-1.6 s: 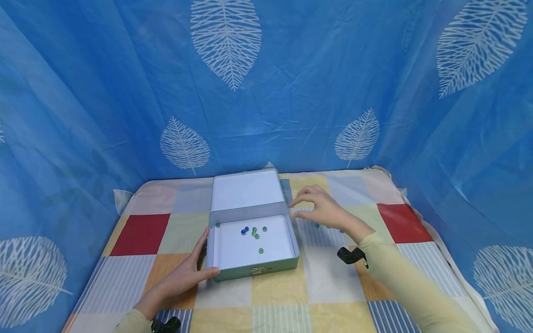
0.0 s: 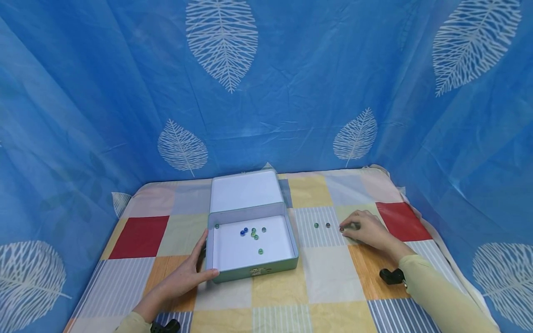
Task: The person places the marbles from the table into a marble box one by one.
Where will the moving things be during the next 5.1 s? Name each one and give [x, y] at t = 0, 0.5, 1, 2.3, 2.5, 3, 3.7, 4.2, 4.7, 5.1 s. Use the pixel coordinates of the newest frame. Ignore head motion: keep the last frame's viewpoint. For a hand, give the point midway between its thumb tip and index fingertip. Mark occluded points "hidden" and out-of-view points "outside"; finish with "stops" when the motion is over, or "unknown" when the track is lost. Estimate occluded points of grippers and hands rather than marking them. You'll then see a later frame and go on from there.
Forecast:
red glass marble: [341, 228] [341, 229] [341, 229] [333, 219] [321, 216] [286, 217] [263, 234] [263, 236] [273, 220] [273, 220]
right hand: [345, 232] [345, 232] [344, 232] [335, 222] [322, 218] [286, 220] [264, 237] [263, 239] [271, 226] [288, 213]

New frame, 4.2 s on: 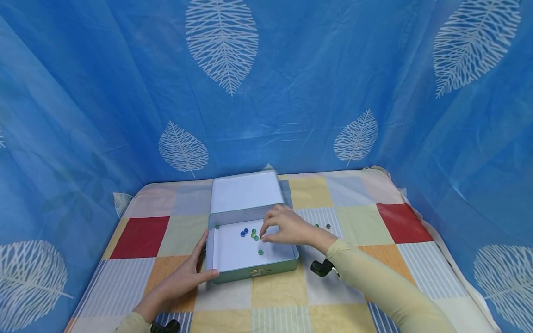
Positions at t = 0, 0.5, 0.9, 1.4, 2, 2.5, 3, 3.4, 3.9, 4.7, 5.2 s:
red glass marble: [262, 238] [271, 220] stops
dark gray glass marble: [328, 227] [328, 227] [328, 227] [328, 227] [328, 227] [328, 227] [328, 226] [328, 226] [328, 226] [301, 206] [267, 209]
right hand: [263, 241] [271, 227] [288, 215] [311, 211] [327, 225] [330, 228] [330, 228] [330, 228] [331, 229] [302, 207] [270, 212]

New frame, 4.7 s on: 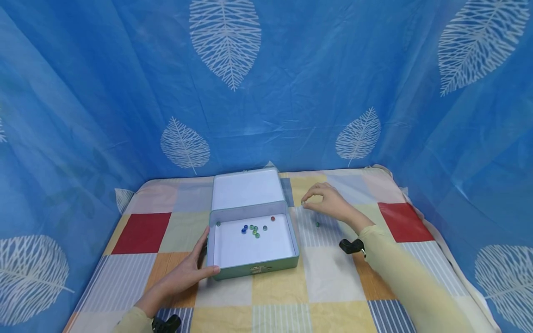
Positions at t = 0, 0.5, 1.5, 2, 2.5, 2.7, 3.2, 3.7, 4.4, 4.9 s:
dark gray glass marble: [303, 203] [268, 206] [246, 214] [245, 215] [220, 250] stops
right hand: [304, 205] [272, 209] [253, 221] [254, 219] [256, 216] [261, 212] [290, 199] [313, 207] [320, 224] [320, 225]

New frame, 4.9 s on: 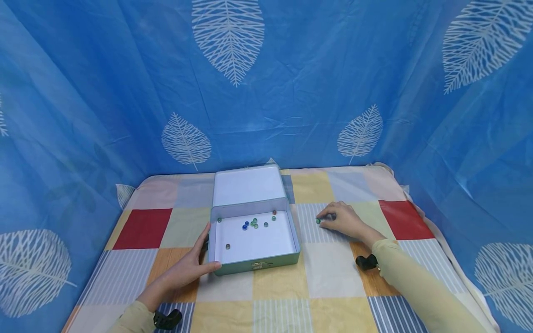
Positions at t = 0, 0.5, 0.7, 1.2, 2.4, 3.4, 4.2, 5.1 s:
green glass marble: [318, 221] [318, 221] [318, 221] [319, 221] [292, 196] [276, 199] [274, 200] hidden
right hand: [321, 222] [321, 222] [320, 222] [320, 223] [293, 196] [278, 201] [274, 202] [280, 197]

